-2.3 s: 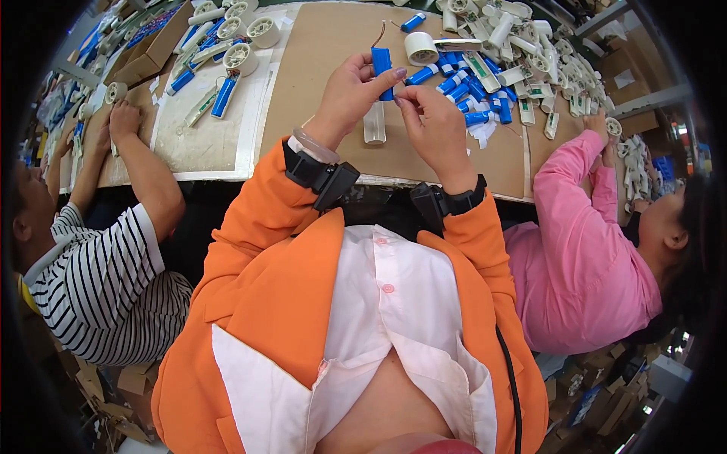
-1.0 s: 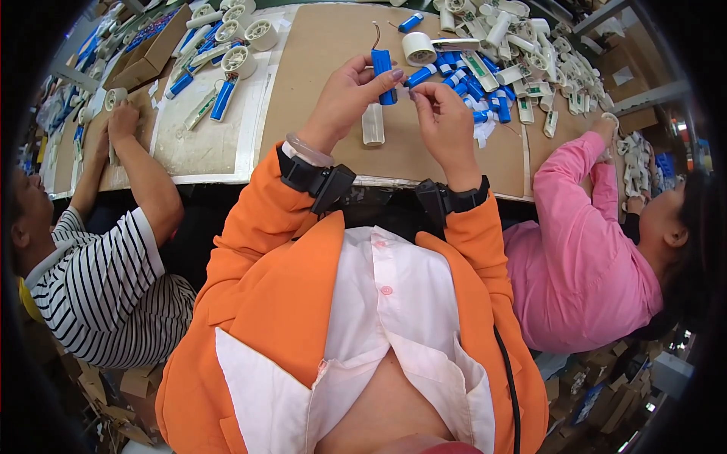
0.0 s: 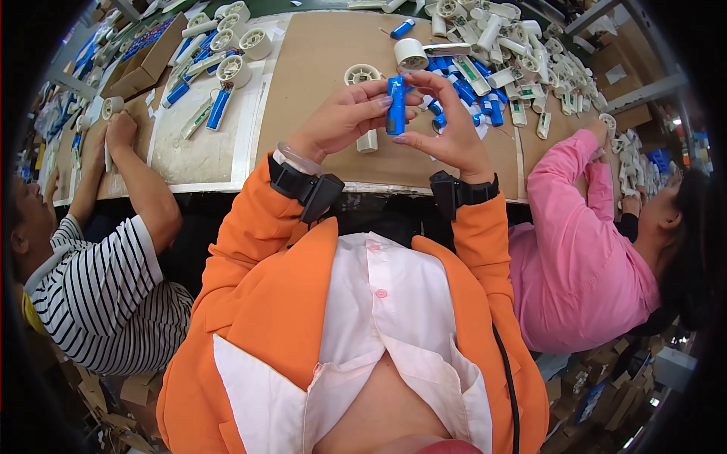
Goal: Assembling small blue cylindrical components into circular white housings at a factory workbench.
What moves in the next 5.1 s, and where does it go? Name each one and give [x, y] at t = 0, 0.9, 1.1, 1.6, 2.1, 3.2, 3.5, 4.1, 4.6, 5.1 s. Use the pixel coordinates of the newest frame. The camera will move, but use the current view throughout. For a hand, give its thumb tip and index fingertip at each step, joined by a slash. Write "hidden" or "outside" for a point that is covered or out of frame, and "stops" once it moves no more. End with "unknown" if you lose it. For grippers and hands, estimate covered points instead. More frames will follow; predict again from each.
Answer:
blue cylindrical battery: [395, 106] [405, 112] [383, 122] [376, 125] [367, 128] [378, 107] [386, 116] stops
white fan housing with handle: [363, 82] [363, 82] [364, 108] [365, 105] hidden [363, 105] [364, 128] [364, 128] [364, 128] [365, 104]
left hand: [388, 95]/[408, 86] [359, 74]/[355, 46] [362, 104]/[368, 58] [364, 104]/[380, 64] unknown
right hand: [399, 137]/[412, 75] [407, 136]/[409, 86] [394, 145]/[388, 98] [388, 145]/[377, 107] [382, 146]/[372, 114] [404, 83]/[398, 82] [418, 78]/[411, 73] [392, 143]/[391, 92] [389, 145]/[394, 90] [393, 140]/[389, 102]

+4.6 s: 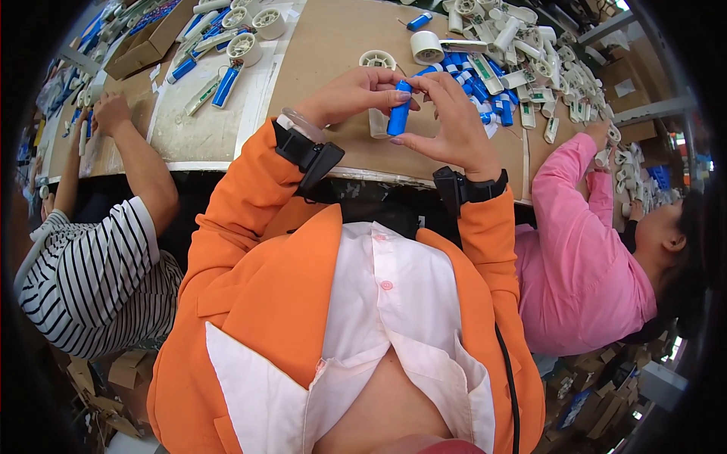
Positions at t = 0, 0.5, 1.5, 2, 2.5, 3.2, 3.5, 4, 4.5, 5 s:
blue cylindrical battery: [400, 110] [397, 113] [377, 118] [376, 122] stops
white fan housing with handle: [378, 117] [379, 93] stops
left hand: [408, 96]/[418, 91] [377, 78]/[380, 35] [375, 99]/[390, 50] [378, 104]/[393, 53] stops
right hand: [402, 135]/[412, 82] [404, 131]/[403, 93] [382, 134]/[385, 96] [377, 137]/[383, 98] [394, 110]/[400, 90] [385, 113]/[393, 101] [406, 91]/[401, 97] [395, 97]/[394, 102] [395, 99]/[394, 98] [393, 93]/[396, 90]

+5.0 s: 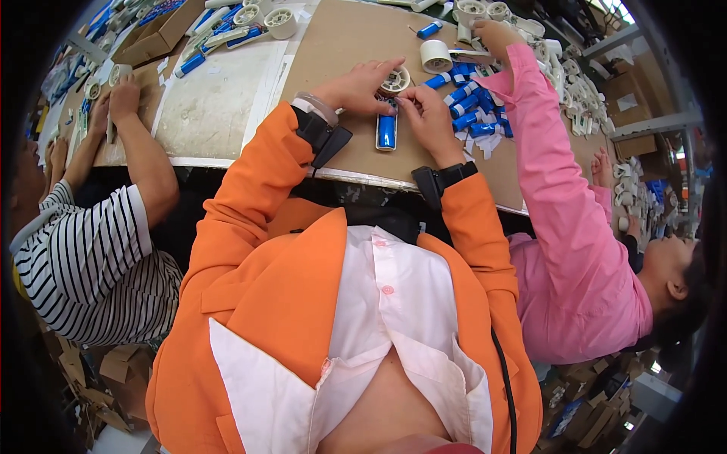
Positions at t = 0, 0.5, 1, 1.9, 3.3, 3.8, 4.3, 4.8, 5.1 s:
blue cylindrical battery: [387, 129] [387, 129] [388, 130] [388, 129] hidden [240, 92] stops
white fan housing with handle: [390, 101] [390, 101] [391, 100] [392, 100] [248, 69] stops
white fan housing with handle: [451, 56] [451, 56] [451, 56] [451, 56] [440, 54] [431, 75] [406, 102] [402, 124] [402, 124]
white cover with green circuit board: hidden hidden hidden hidden hidden [405, 112] [373, 120] [347, 118] [351, 120]
left hand: [391, 111]/[403, 58] [390, 109]/[402, 58] [393, 112]/[403, 57] [392, 111]/[403, 58] [309, 62]/[301, 25] [400, 106]/[388, 56] [374, 115]/[386, 73] [370, 108]/[381, 71] [375, 101]/[377, 62]
right hand: [401, 99]/[404, 97] [405, 103]/[406, 100] [403, 102]/[406, 101] [403, 105]/[401, 101] [444, 64]/[441, 38] [425, 47]/[416, 52] [414, 74]/[407, 80] [442, 84]/[436, 67] [444, 93]/[436, 75]

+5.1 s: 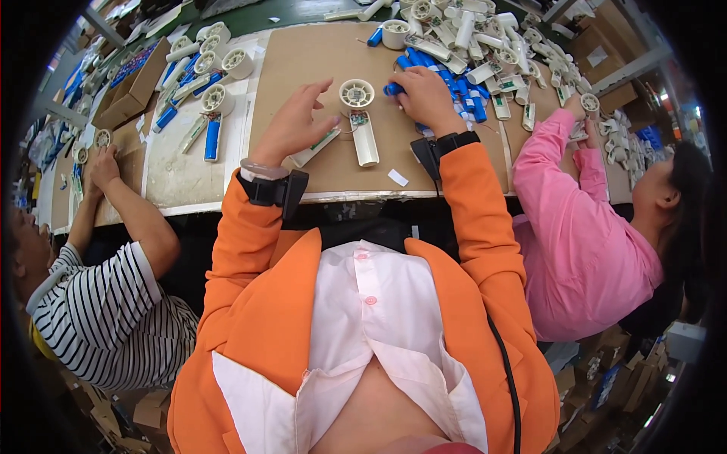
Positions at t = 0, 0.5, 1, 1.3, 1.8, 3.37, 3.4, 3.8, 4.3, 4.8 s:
blue cylindrical battery: [394, 89] [392, 90] [365, 89] [367, 96] [363, 97] [343, 101] [343, 104] [385, 120] [385, 125] [379, 134]
left hand: [337, 120]/[331, 82] [387, 94]/[397, 90] [371, 92]/[377, 86] [371, 99]/[379, 94] [370, 97]/[375, 97] [336, 95]/[348, 84] [337, 97]/[349, 84] [379, 111]/[391, 99] [382, 112]/[401, 104] [381, 118]/[399, 115]
right hand: [405, 95]/[394, 80] [397, 86]/[392, 73] [380, 119]/[382, 96] [384, 121]/[381, 104] [387, 120]/[384, 112] [424, 151]/[421, 149] [423, 148]/[420, 145] [414, 143]/[424, 110] [388, 160]/[392, 98] [387, 167]/[384, 96]

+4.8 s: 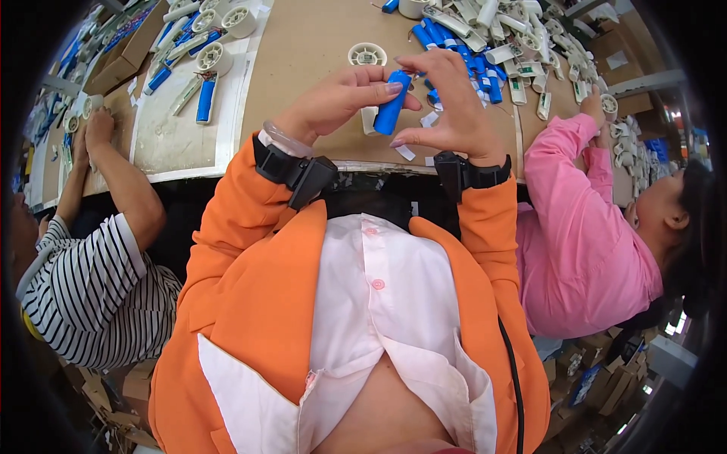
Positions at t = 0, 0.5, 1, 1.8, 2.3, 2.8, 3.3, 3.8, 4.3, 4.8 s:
blue cylindrical battery: [392, 102] [391, 94] [387, 99] [378, 107] [377, 105] [373, 108] [367, 110] [370, 112] [375, 110] [379, 110]
left hand: [396, 85]/[414, 84] [390, 75]/[411, 77] [369, 62]/[367, 30] [369, 77]/[385, 40] [367, 76]/[384, 40] [370, 82]/[385, 42] unknown
right hand: [398, 138]/[401, 61] [393, 125]/[404, 67] [396, 125]/[396, 79] [385, 129]/[385, 88] [384, 127]/[385, 85] [380, 131]/[381, 88] [371, 128]/[378, 87] [382, 123]/[382, 101] [385, 122]/[385, 103] [394, 122]/[392, 102]

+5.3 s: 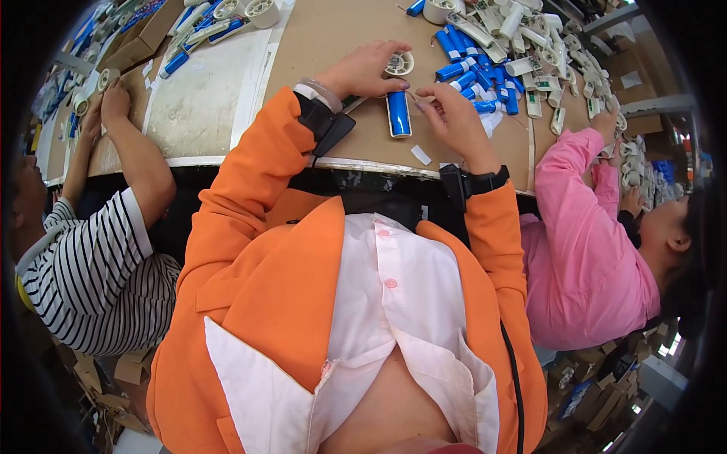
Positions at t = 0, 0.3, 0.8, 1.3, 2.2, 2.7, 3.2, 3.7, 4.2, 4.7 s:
white fan housing with handle: [398, 85] [401, 87] [402, 88] [403, 93] [405, 100] [405, 100] [404, 86] stops
blue cylindrical battery: [399, 113] [404, 114] [401, 116] [408, 104] [415, 104] [430, 119] [406, 111] [402, 113] stops
left hand: [401, 84]/[405, 47] [405, 80]/[410, 49] [408, 76]/[414, 52] [408, 73]/[413, 47] [425, 86]/[428, 81] [404, 55]/[404, 26] [409, 71]/[418, 45] [406, 89]/[416, 47] [403, 99]/[418, 50] [402, 95]/[417, 49]
right hand: [420, 109]/[418, 94] [421, 96]/[417, 86] [415, 95]/[415, 89] [441, 94]/[442, 90] [419, 127]/[434, 78] [432, 139]/[434, 97] [413, 134]/[414, 93] [410, 135]/[414, 96] [403, 135]/[409, 94] [419, 106]/[416, 86]

